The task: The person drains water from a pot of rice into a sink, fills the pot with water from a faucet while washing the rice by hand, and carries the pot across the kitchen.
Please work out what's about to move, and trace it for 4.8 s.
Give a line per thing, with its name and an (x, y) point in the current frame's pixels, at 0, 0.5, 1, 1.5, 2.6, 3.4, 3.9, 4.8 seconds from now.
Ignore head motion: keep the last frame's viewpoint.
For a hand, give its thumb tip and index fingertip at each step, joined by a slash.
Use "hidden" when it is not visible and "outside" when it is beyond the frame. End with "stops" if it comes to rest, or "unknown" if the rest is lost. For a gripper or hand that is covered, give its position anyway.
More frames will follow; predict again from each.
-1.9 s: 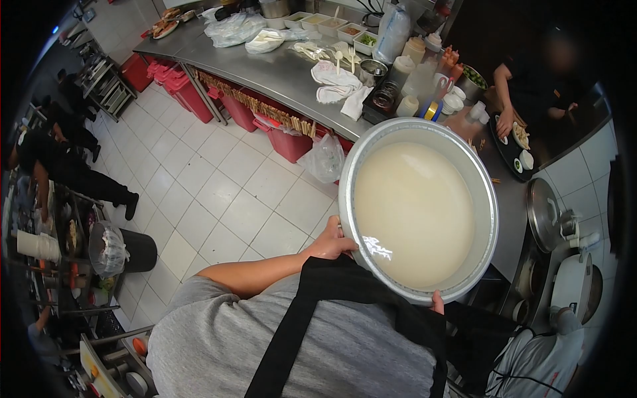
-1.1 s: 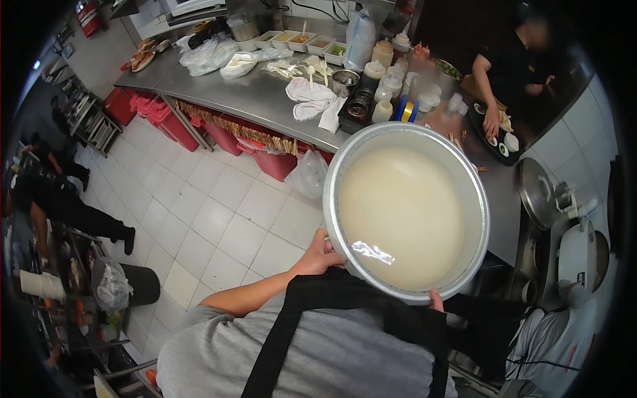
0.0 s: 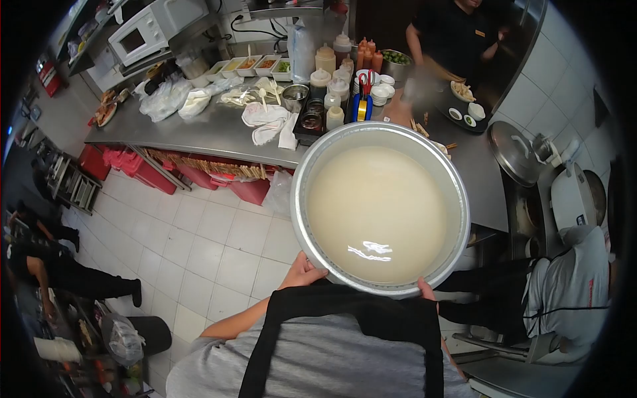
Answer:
left hand: (326, 268)/(321, 247) (324, 268)/(321, 247) (323, 269)/(320, 245) (322, 270)/(321, 245) (323, 270)/(320, 247) (323, 275)/(323, 247) (275, 196)/(286, 201) (311, 157)/(316, 156)
right hand: (419, 280)/(410, 277) (422, 278)/(407, 277) (421, 276)/(405, 279) (420, 276)/(407, 273) (423, 281)/(411, 278) (466, 251)/(454, 244) stops

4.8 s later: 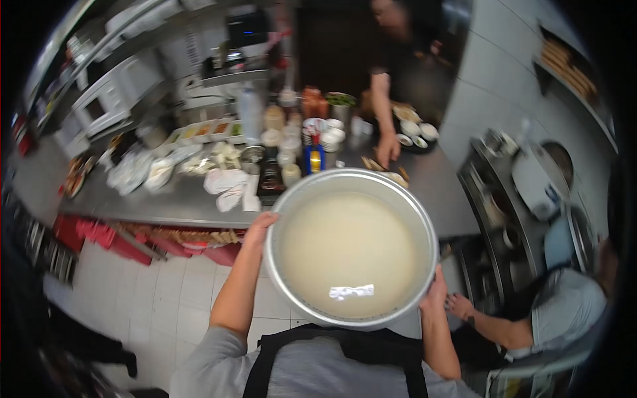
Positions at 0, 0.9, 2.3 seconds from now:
large metal rice pot: (351, 249) (410, 243) (569, 184)
left hand: (276, 217)/(279, 215) (316, 231)/(315, 218) (538, 129)/(536, 129)
right hand: (437, 264)/(426, 259) (474, 253)/(474, 241) (599, 211)/(597, 209)

